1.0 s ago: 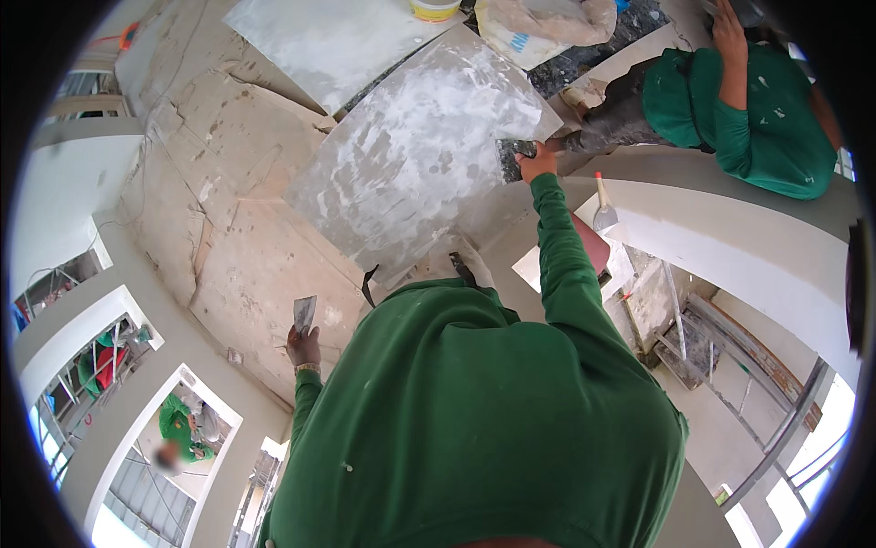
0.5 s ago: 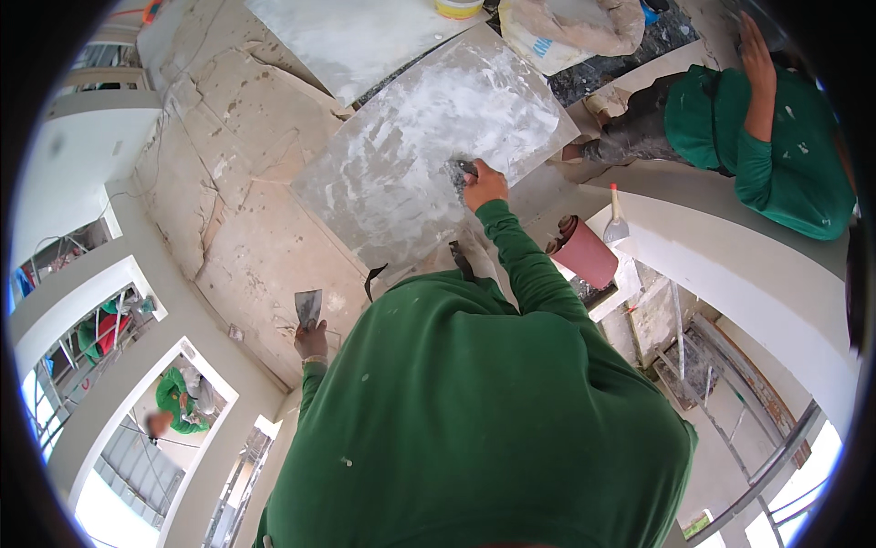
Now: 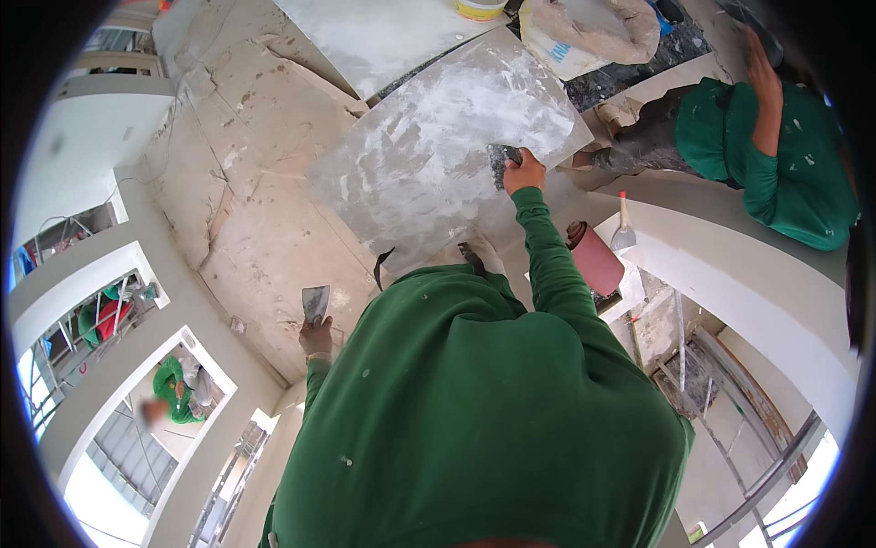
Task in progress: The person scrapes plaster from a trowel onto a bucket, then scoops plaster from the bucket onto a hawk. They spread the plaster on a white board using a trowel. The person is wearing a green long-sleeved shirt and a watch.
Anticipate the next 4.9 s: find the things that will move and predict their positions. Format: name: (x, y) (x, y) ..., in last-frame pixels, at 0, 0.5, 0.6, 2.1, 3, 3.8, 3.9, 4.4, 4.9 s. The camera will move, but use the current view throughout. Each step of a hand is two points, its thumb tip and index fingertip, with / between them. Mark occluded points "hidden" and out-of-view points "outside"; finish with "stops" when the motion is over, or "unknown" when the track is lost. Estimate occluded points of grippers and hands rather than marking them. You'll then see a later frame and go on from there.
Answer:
dark plaster-stained wide scraper: (502, 163) (582, 138) (563, 120) (547, 104) (536, 113) (533, 106) (545, 100) (529, 100) (512, 104)
gray metal putty knife: (315, 306) (321, 322) (327, 327) (314, 310) (315, 325) (328, 337) stops
left hand: (325, 317)/(319, 316) (336, 335)/(333, 335) (339, 341)/(336, 340) (326, 319)/(322, 324) (331, 338)/(329, 332) (345, 349)/(343, 344) (340, 349)/(338, 345) (342, 358)/(340, 354) (348, 355)/(344, 350)
right hand: (506, 160)/(513, 146) (582, 132)/(602, 131) (565, 113)/(587, 110) (543, 98)/(550, 88) (539, 107)/(547, 95) (536, 100)/(545, 87) (539, 96)/(549, 85) (530, 93)/(536, 84) (514, 100)/(518, 91)

